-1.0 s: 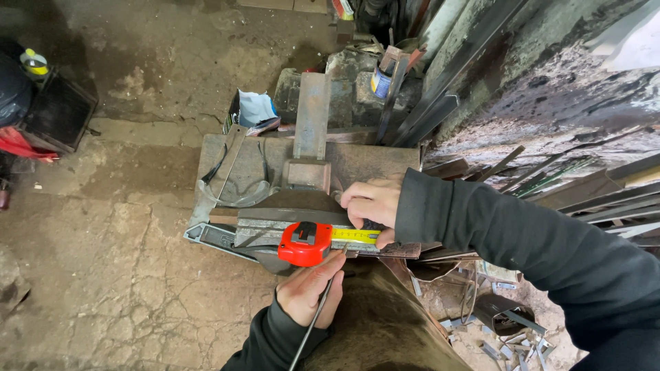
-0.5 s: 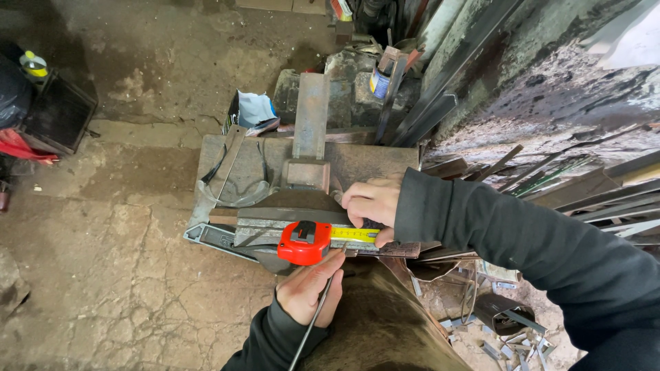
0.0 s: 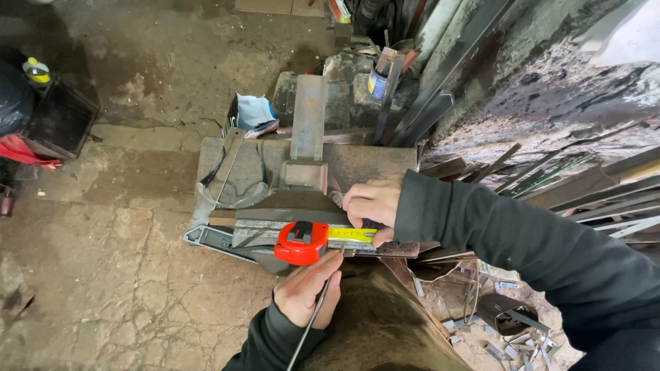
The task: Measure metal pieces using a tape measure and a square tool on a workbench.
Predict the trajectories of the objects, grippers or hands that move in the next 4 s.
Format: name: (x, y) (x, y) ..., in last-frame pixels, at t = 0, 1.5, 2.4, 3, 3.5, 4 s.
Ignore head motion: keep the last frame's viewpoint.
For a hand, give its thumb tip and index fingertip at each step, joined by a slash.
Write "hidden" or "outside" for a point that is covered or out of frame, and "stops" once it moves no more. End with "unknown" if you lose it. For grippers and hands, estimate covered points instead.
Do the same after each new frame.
thin metal scriber rod: (315, 311) (333, 308) (333, 309) (333, 309) (331, 308) (316, 310)
left hand: (334, 273)/(335, 254) (349, 277)/(350, 260) (348, 279)/(347, 265) (350, 276)/(349, 262) (349, 278)/(350, 267) (336, 281)/(335, 262)
right hand: (383, 246)/(361, 221) (377, 254)/(366, 238) (377, 256)/(364, 236) (378, 257)/(366, 240) (378, 255)/(363, 238) (379, 253)/(360, 232)

